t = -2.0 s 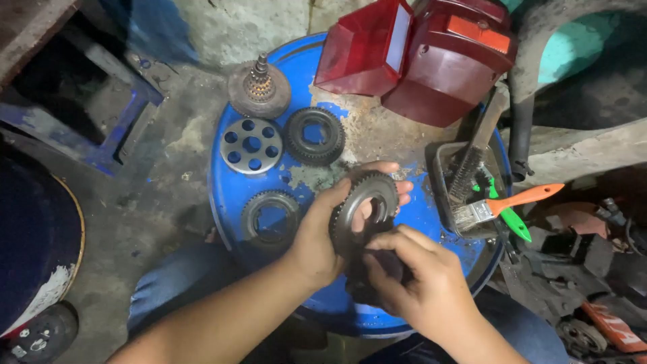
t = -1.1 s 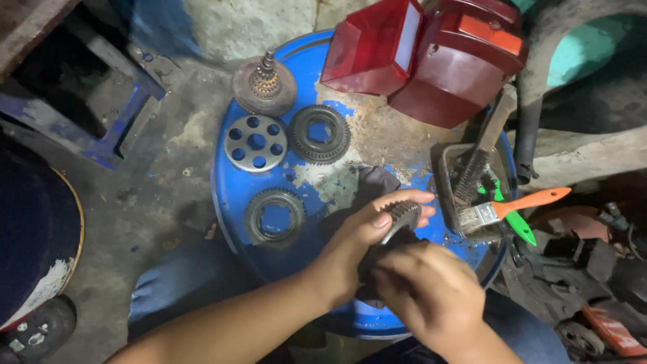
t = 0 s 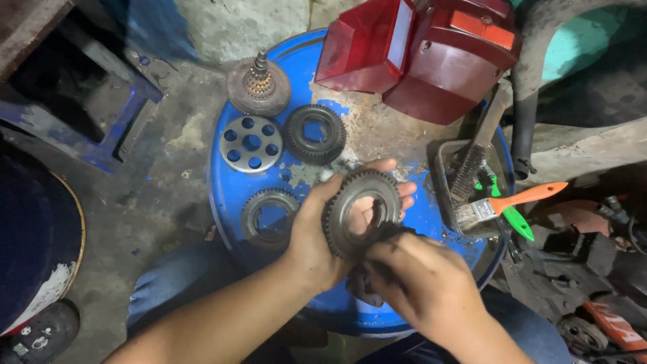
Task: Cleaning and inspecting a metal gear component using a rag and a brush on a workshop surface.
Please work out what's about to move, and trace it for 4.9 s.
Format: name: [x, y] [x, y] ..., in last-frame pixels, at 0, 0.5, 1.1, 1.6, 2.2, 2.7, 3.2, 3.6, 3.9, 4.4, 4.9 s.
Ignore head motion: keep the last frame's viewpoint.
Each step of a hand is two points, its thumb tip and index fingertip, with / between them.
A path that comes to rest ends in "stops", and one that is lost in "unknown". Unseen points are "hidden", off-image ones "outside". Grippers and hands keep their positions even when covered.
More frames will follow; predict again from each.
dark metal toothed ring gear: [362, 213] [393, 233] [362, 213] [397, 230] [356, 209] [395, 229] [392, 227] [396, 227] [396, 226] [384, 218] [356, 211]
dark purple rag: [370, 277] [392, 269] [365, 274] [389, 269] [363, 274] [389, 266] [376, 271] stops
left hand: [338, 174]/[390, 167] [391, 227]/[435, 209] [345, 186]/[393, 171] [397, 229]/[436, 202] [334, 176]/[382, 152] [395, 221]/[426, 194] [388, 218]/[422, 192] [396, 223]/[425, 197] [391, 223]/[424, 195] [384, 212]/[415, 182] [337, 173]/[388, 153]
right hand: [369, 269]/[369, 258] [406, 242]/[412, 237] [364, 267]/[363, 251] [425, 229]/[434, 225] [364, 261]/[361, 249] [408, 236]/[414, 233] [387, 258]/[385, 250] [397, 258]/[395, 249] [382, 268]/[385, 257] [374, 260]/[377, 251] [395, 228]/[399, 219]

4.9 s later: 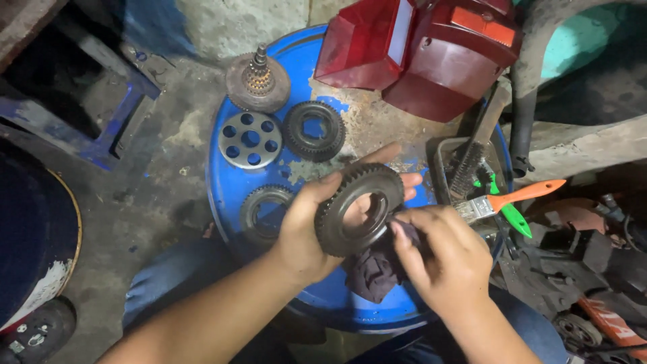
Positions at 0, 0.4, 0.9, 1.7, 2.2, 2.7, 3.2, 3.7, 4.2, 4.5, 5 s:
dark metal toothed ring gear: [359, 209] [353, 208] [350, 204] [391, 227] [368, 215] [400, 228] [405, 226] [403, 218] [397, 219] [378, 226] [374, 222]
left hand: [341, 172]/[392, 151] [322, 172]/[385, 147] [319, 172]/[375, 141] [388, 219]/[434, 188] [363, 174]/[405, 163] [398, 217]/[430, 200] [402, 226]/[431, 206] [395, 218]/[427, 199] [389, 222]/[429, 190] [373, 217]/[421, 182] [363, 207]/[414, 175]
right hand: [398, 227]/[402, 218] [386, 239]/[387, 234] [392, 226]/[395, 221] [431, 212]/[437, 206] [408, 213]/[414, 205] [402, 249]/[405, 240] [414, 238]/[420, 231] [415, 227]/[421, 224] [419, 217]/[427, 214] [413, 214]/[422, 208] [412, 212]/[419, 205]

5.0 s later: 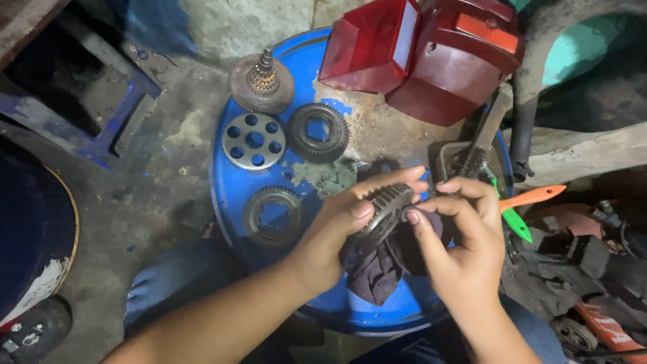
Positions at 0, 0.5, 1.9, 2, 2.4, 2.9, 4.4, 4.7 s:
dark metal toothed ring gear: [379, 220] [372, 218] [344, 196] [348, 197] [374, 211] [372, 214] [393, 227] [391, 229]
dark purple rag: [387, 265] [385, 266] [372, 265] [370, 266] [368, 270] [364, 272] [383, 266] [392, 262]
left hand: [370, 206]/[419, 175] [359, 200]/[409, 170] [314, 156]/[367, 138] [320, 160]/[371, 141] [379, 193]/[410, 175] [372, 190]/[408, 179] [397, 217]/[428, 210] [398, 218]/[425, 208]
right hand: [415, 212]/[422, 206] [401, 220]/[407, 214] [380, 241]/[375, 222] [378, 245]/[371, 232] [374, 258]/[367, 244] [357, 268]/[359, 254] [402, 245]/[403, 238] [417, 229]/[422, 222]

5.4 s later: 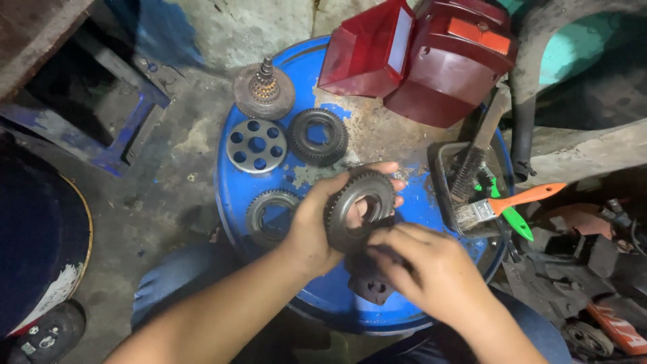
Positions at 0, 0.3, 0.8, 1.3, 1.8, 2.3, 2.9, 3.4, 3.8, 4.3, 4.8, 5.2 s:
dark metal toothed ring gear: [360, 210] [367, 217] [377, 230] [358, 209] [379, 219] [387, 218] [357, 207] [379, 236] [384, 219] [376, 220] [357, 206] [376, 218]
dark purple rag: [374, 273] [389, 264] [390, 262] [373, 267] [365, 274] [377, 264] [378, 267] [382, 261] [374, 257] [389, 251] [367, 266] [363, 275]
left hand: [344, 175]/[391, 168] [356, 185]/[406, 178] [384, 206]/[418, 190] [343, 178]/[391, 160] [373, 197]/[412, 182] [388, 209]/[419, 190] [341, 172]/[390, 160] [393, 215]/[423, 209] [387, 209]/[420, 200] [381, 201]/[416, 189] [342, 173]/[394, 163] [375, 198]/[412, 188]
right hand: [377, 257]/[370, 245] [402, 225]/[405, 214] [415, 217]/[419, 214] [379, 238]/[379, 227] [373, 254]/[367, 250] [388, 242]/[388, 231] [384, 235]/[388, 228] [409, 235]/[414, 219] [392, 258]/[387, 244] [415, 210]/[418, 204] [371, 250]/[365, 240] [358, 265]/[352, 252]

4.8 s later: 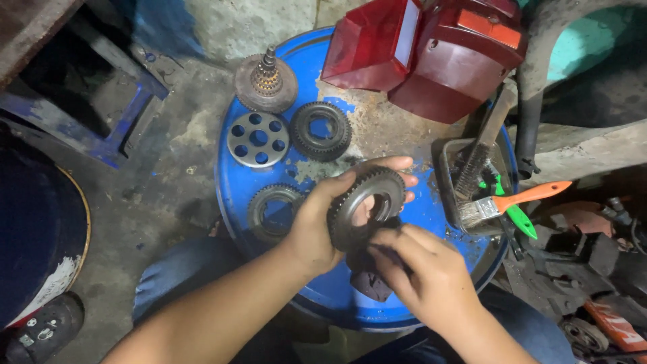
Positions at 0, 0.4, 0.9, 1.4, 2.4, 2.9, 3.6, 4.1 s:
dark metal toothed ring gear: [366, 208] [384, 221] [391, 229] [357, 199] [415, 214] [397, 240] [374, 207] [376, 208]
dark purple rag: [374, 269] [371, 278] [395, 260] [380, 268] [409, 282] [421, 304] [432, 262] [393, 259]
left hand: [351, 174]/[404, 164] [384, 200]/[421, 190] [399, 214]/[427, 197] [334, 156]/[385, 149] [369, 168]/[411, 195] [385, 177]/[414, 200] [338, 155]/[399, 167] [353, 170]/[396, 171]
right hand: [378, 253]/[372, 242] [366, 269]/[359, 255] [417, 222]/[426, 216] [391, 251]/[389, 234] [445, 241]/[423, 237] [438, 256]/[407, 254] [490, 201]/[502, 207] [415, 226]/[415, 219]

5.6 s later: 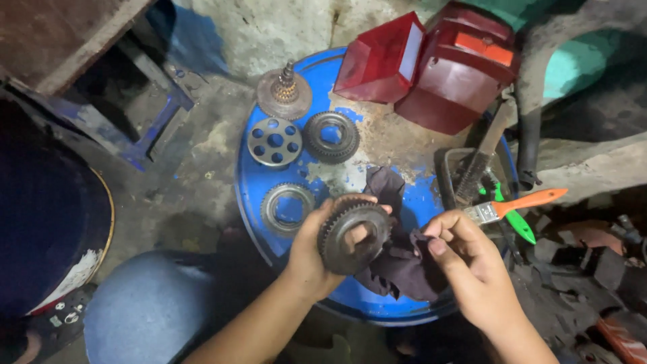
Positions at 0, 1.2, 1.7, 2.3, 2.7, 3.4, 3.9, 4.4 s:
dark metal toothed ring gear: [354, 236] [358, 258] [347, 242] [336, 234] [340, 237] [334, 233] stops
dark purple rag: [402, 258] [393, 221] [392, 217] [390, 219] stops
left hand: [331, 198]/[371, 202] [332, 223]/[375, 227] [316, 215]/[361, 211] [305, 207]/[352, 202] [312, 215]/[356, 206] [304, 219]/[343, 203] [300, 211]/[340, 199] [296, 213]/[338, 200]
right hand: [434, 240]/[431, 243] [395, 263]/[392, 255] [378, 263]/[377, 255] [359, 276]/[357, 263] [367, 271]/[372, 266] [348, 288]/[349, 279] [352, 281]/[354, 275] [353, 284]/[353, 275]

